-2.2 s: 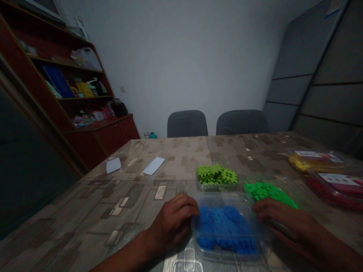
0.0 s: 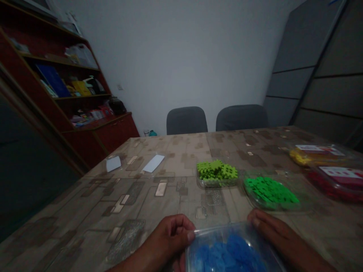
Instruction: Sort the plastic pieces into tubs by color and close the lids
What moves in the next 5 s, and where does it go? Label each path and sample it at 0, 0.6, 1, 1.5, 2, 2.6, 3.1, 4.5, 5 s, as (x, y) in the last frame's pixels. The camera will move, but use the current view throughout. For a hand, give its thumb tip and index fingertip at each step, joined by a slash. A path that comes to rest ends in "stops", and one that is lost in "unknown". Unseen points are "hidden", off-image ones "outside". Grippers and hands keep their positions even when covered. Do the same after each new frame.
clear tub of blue pieces: (228, 257) (229, 262) (229, 263) (228, 263) (230, 262) (231, 265) (232, 266) (220, 251) (219, 250)
clear plastic lid: (231, 250) (232, 256) (232, 257) (232, 256) (233, 256) (234, 259) (234, 260) (223, 245) (222, 246)
left hand: (196, 228)/(193, 238) (192, 233)/(195, 239) (193, 240)/(195, 244) (193, 235)/(194, 242) (193, 236)/(195, 240) (193, 240)/(196, 242) (194, 238)/(194, 241) (189, 222)/(190, 224) (186, 229)/(186, 230)
right hand: (251, 214)/(258, 236) (253, 224)/(239, 226) (248, 217)/(247, 241) (244, 212)/(251, 236) (245, 218)/(249, 240) (251, 217)/(254, 244) (255, 217)/(260, 245) unknown

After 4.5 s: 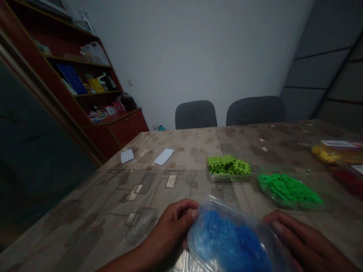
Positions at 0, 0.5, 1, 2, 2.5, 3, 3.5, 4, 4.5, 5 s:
clear tub of blue pieces: (233, 244) (232, 243) (233, 243) (233, 246) (235, 252) (237, 252) (234, 250) (233, 250) (233, 253) (233, 255)
clear plastic lid: (235, 239) (235, 240) (236, 239) (236, 241) (238, 248) (237, 246) (235, 246) (237, 247) (237, 249) (237, 252)
left hand: (201, 213)/(202, 215) (197, 220)/(198, 221) (199, 216)/(199, 221) (196, 231)/(194, 231) unknown

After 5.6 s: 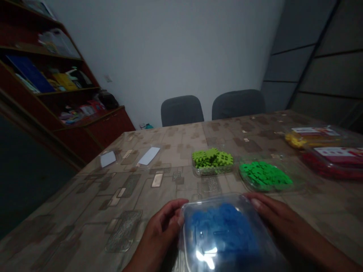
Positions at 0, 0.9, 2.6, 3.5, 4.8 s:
clear tub of blue pieces: (222, 234) (222, 232) (220, 225) (223, 234) (224, 234)
clear plastic lid: (227, 233) (228, 232) (224, 220) (227, 228) (227, 229)
left hand: (186, 213)/(187, 205) (185, 212)/(188, 205) (189, 223)/(193, 212) (189, 217)/(195, 213) (187, 218)/(193, 218)
right hand: (251, 195)/(237, 199) (252, 203)/(246, 211) unknown

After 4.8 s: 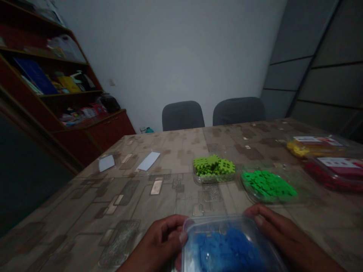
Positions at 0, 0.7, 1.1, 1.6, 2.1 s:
clear plastic lid: (230, 246) (266, 216) (245, 238) (232, 249) (233, 250)
left hand: (188, 231)/(194, 231) (187, 231)/(192, 232) (184, 227)/(188, 227) (188, 238)/(191, 234) (190, 240)/(189, 238)
right hand: (253, 212)/(246, 224) (281, 188)/(270, 194) (269, 204)/(258, 206) (255, 216)/(249, 227) (248, 210)/(244, 226)

